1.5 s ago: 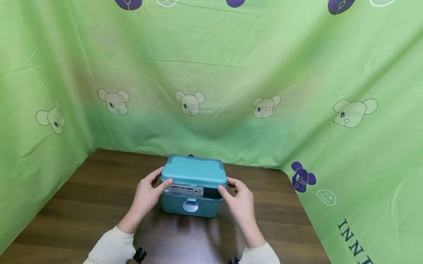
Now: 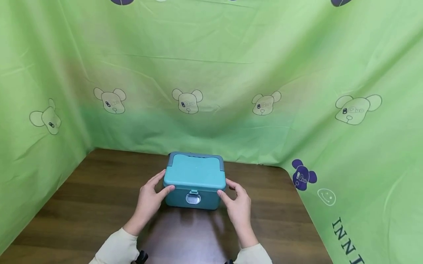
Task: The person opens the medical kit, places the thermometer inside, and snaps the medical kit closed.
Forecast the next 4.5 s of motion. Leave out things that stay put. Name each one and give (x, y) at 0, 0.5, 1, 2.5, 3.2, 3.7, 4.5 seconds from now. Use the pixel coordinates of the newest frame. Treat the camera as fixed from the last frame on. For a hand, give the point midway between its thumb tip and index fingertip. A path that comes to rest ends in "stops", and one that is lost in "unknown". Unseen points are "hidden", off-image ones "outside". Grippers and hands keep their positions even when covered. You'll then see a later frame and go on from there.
right hand: (233, 185) (234, 181) (234, 182) (206, 193) (206, 189) (206, 185) (207, 183)

